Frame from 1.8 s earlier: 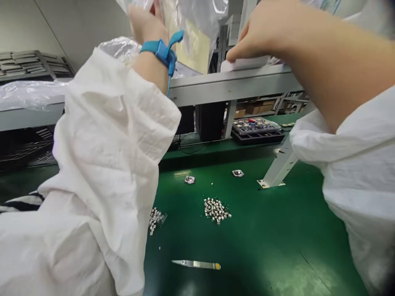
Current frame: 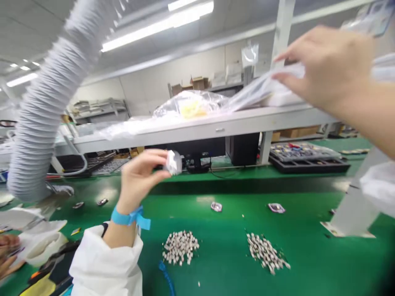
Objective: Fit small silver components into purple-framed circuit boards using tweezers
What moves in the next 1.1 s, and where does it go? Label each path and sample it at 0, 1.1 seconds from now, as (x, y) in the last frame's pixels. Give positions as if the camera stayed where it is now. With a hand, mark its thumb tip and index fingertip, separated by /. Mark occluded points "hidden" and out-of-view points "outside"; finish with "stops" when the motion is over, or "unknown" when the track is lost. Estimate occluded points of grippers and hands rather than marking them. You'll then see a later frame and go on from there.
clear plastic bag of sheets: (256, 90) (271, 90)
left hand: (172, 171)/(170, 164) (263, 89)/(259, 101)
right hand: (270, 74)/(270, 63) (293, 72)/(278, 79)

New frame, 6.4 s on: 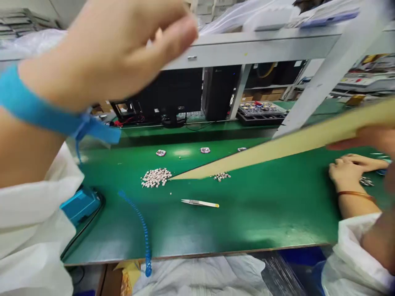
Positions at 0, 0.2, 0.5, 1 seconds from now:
black sheet with yellow backing: hidden hidden (195, 242) (192, 228)
left hand: (175, 69)/(183, 72) (167, 187)/(177, 147) (154, 259)/(177, 228) (164, 254)/(178, 231)

